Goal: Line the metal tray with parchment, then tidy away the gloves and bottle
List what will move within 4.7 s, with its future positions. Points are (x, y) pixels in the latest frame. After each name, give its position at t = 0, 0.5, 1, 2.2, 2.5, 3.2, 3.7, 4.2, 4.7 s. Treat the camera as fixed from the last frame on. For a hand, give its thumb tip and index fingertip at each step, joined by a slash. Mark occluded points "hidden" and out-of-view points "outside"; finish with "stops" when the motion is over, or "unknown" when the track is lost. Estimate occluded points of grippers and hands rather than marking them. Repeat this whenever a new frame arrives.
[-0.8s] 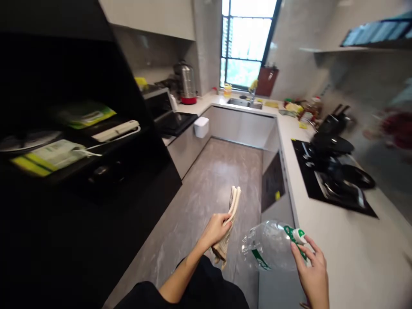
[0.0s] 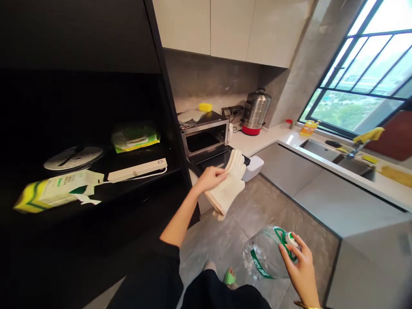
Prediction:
cream oven gloves: (228, 184) (196, 97) (194, 110) hidden hidden hidden hidden hidden hidden
large clear plastic bottle with green handle: (268, 253) (250, 192) (241, 179) outside hidden hidden hidden hidden hidden
left hand: (227, 176)/(229, 177) (193, 97)/(192, 96) (196, 117)/(190, 115) outside unknown
right hand: (279, 248)/(281, 249) (259, 183)/(260, 187) (247, 174)/(246, 176) outside outside unknown

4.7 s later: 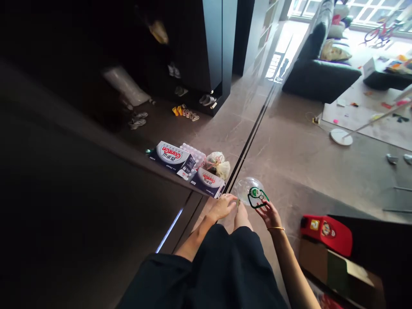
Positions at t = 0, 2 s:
large clear plastic bottle with green handle: (250, 192) (233, 126)
left hand: (234, 203)/(238, 201) (237, 140)/(239, 141)
right hand: (265, 201)/(265, 203) (247, 144)/(250, 143)

